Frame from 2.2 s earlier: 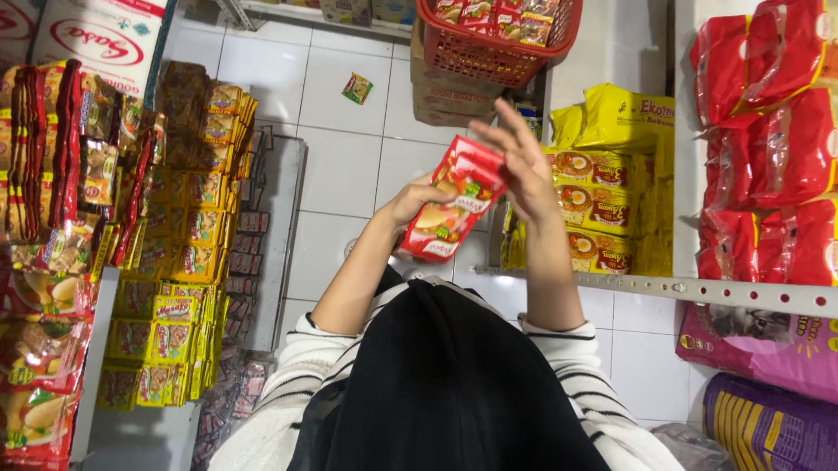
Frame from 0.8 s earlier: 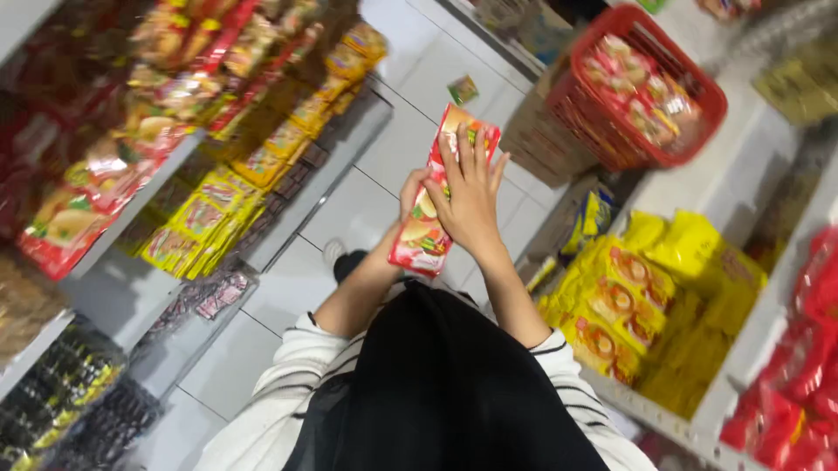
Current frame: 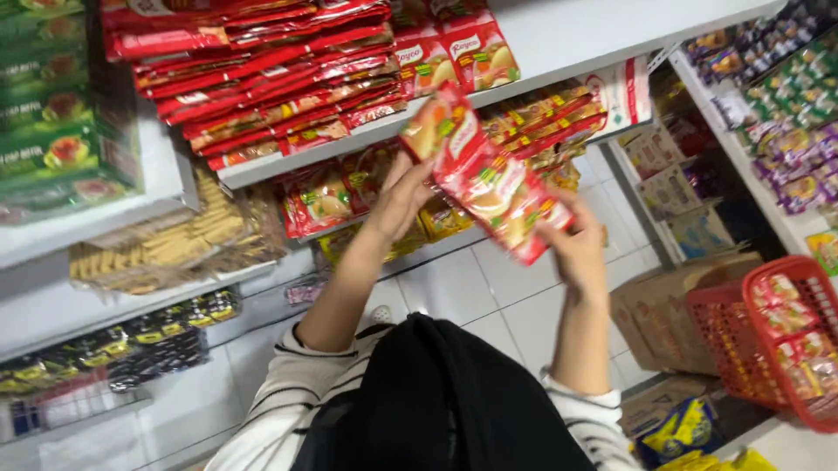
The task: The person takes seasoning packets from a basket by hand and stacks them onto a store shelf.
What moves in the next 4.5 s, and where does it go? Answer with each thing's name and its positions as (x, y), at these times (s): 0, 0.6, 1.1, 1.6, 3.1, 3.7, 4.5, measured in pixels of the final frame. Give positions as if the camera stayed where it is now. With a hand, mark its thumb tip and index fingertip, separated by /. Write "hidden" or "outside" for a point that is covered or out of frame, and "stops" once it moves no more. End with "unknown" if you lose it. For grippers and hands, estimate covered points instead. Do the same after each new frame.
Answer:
bunch of red Royco seasoning packets: (484, 174) (595, 79) (531, 51) (510, 21) (458, 63) stops
left hand: (427, 164)/(429, 129) (505, 158)/(497, 107) (513, 107)/(519, 77) (501, 113)/(504, 73) (731, 219)/(748, 196) (825, 276)/(833, 274) (819, 178)/(837, 167)
right hand: (538, 225)/(549, 192) (673, 27)/outside (519, 5)/outside (540, 31)/outside (747, 229)/(768, 210) outside (785, 224)/(787, 228)

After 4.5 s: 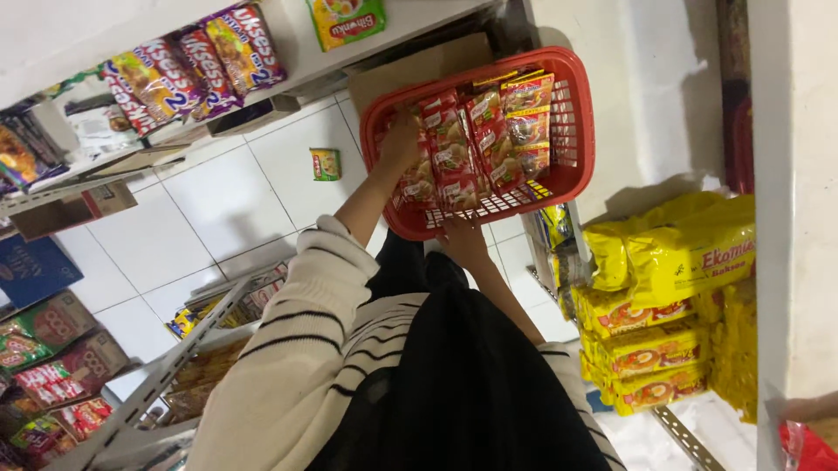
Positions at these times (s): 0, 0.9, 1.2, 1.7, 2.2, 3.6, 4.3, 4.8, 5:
bunch of red Royco seasoning packets: (414, 164) (442, 162) (440, 216) (469, 284) outside outside outside outside outside
left hand: (409, 145)/(406, 112) (428, 200)/(445, 186) (418, 210)/(407, 180) (470, 329)/(468, 290) (398, 440)/(394, 405) outside outside outside outside
right hand: (439, 235)/(444, 224) (426, 208)/(431, 190) (446, 210)/(450, 184) (479, 232)/(472, 180) outside/(331, 462) outside outside outside outside

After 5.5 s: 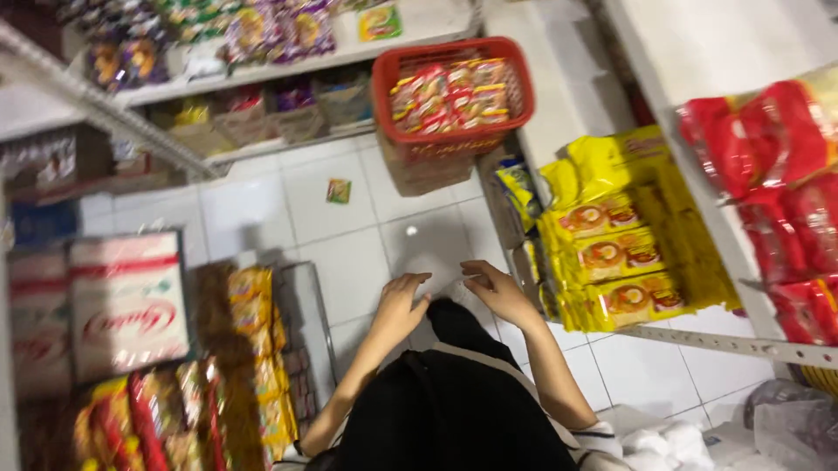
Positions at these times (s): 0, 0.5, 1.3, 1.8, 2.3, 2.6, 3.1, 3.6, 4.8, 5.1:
bunch of red Royco seasoning packets: hidden (451, 58) (447, 47) (435, 69) (437, 55) (437, 54) (442, 35) outside outside (335, 121)
left hand: (427, 296)/(428, 275) (501, 170)/(503, 156) (437, 80)/(435, 79) (430, 78)/(417, 81) (431, 72)/(429, 83) (432, 71)/(429, 81) (435, 64)/(430, 69) (479, 15)/(484, 24) (426, 8)/outside (314, 137)/(325, 115)
right hand: (469, 284)/(465, 266) (530, 171)/(528, 159) (449, 108)/(455, 103) (446, 111)/(456, 106) (440, 101)/(451, 94) (443, 104)/(451, 90) (446, 90)/(455, 79) (501, 39)/(500, 38) (510, 84)/(500, 69) (398, 152)/(389, 141)

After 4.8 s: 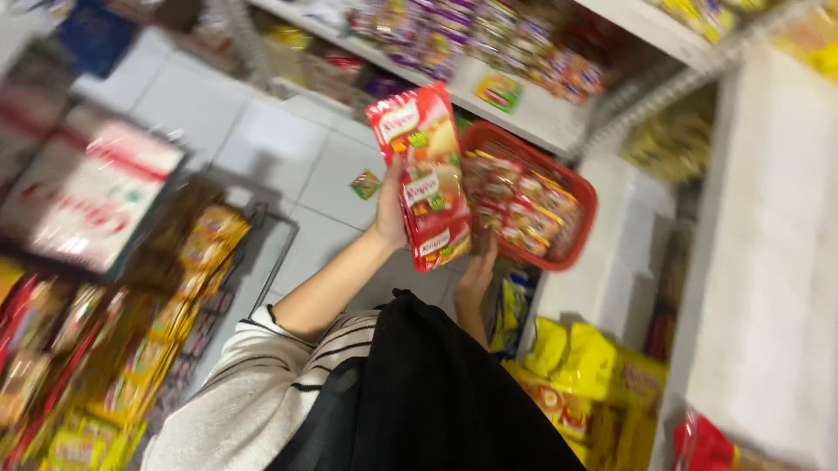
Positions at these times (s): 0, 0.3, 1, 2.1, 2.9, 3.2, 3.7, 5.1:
bunch of red Royco seasoning packets: (423, 177) (177, 222) outside outside outside outside hidden hidden
bunch of red Royco seasoning packets: hidden hidden hidden hidden hidden hidden (417, 291) (483, 177)
left hand: (392, 153)/(446, 152) (173, 210)/(216, 187) outside outside outside outside (231, 434)/(247, 421) (460, 208)/(461, 204)
right hand: (477, 255)/(488, 227) (311, 249)/(319, 227) outside outside outside (4, 343)/outside (317, 392)/(318, 380) (445, 228)/(454, 217)

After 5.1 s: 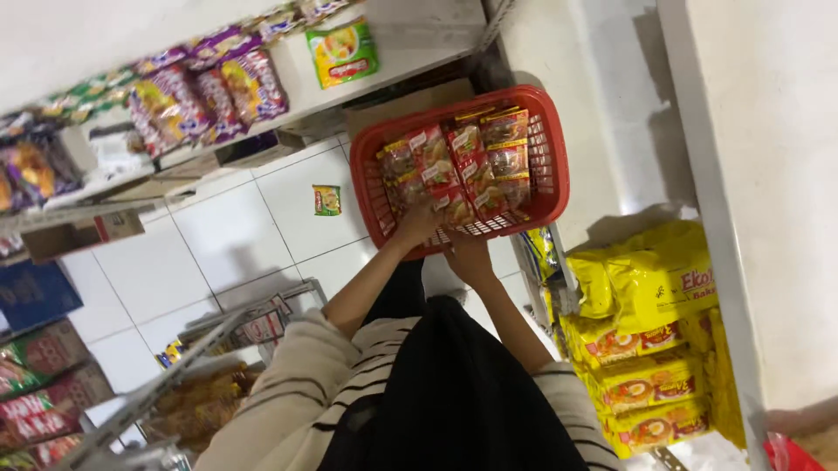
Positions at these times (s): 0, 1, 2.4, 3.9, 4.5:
bunch of red Royco seasoning packets: (439, 174) (436, 172) (458, 170) (581, 289) outside
left hand: (442, 213)/(439, 202) (416, 167)/(419, 152) (430, 186)/(450, 196) (560, 286)/(585, 258) outside
right hand: (445, 248)/(444, 226) (438, 228)/(448, 200) (486, 171)/(475, 162) (634, 337)/(708, 314) outside/(438, 398)

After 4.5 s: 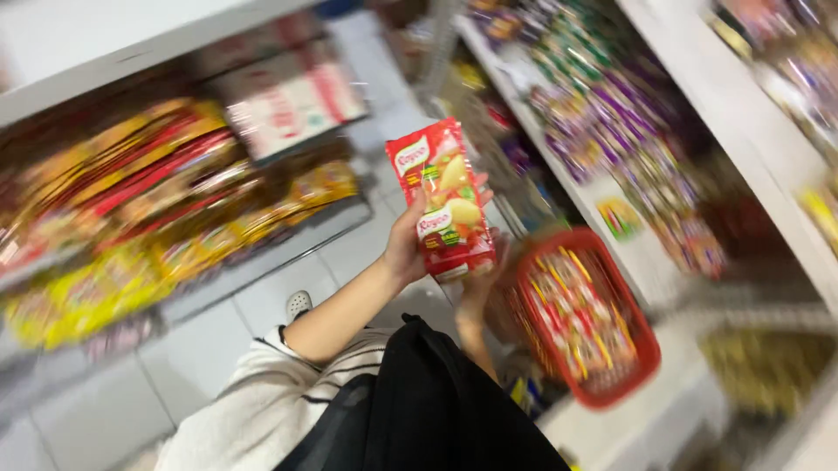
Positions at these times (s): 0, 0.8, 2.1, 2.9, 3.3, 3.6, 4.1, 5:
bunch of red Royco seasoning packets: (441, 200) outside outside hidden hidden hidden hidden hidden
bunch of red Royco seasoning packets: hidden hidden hidden (566, 306) (566, 306) (562, 294) (573, 290) (516, 268)
left hand: (418, 183)/(465, 166) outside (103, 220)/(112, 211) (463, 316)/(472, 314) (510, 311)/(520, 311) (548, 285)/(546, 273) (571, 282)/(566, 280) (498, 260)/(522, 273)
right hand: (482, 259)/(500, 232) outside (220, 240)/(218, 223) (486, 358)/(492, 352) (523, 313)/(527, 315) (521, 306)/(524, 308) (549, 302)/(562, 305) (521, 249)/(576, 237)

